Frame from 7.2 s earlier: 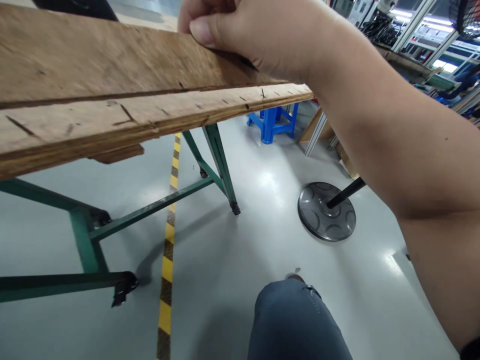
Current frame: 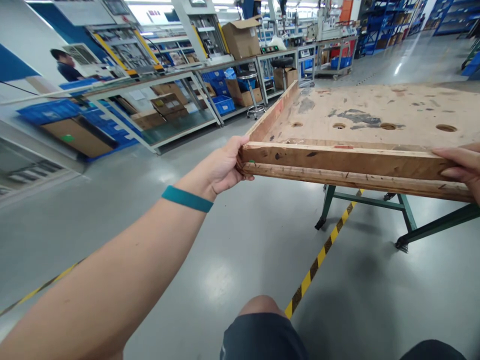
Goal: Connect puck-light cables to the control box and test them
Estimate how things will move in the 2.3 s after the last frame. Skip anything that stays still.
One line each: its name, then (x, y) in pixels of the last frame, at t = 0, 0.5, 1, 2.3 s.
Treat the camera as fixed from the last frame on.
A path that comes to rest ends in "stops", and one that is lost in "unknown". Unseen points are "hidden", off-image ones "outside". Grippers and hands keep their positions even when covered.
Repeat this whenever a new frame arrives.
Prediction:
long wooden edge strip: (375, 163) (385, 163) (420, 167) (422, 165)

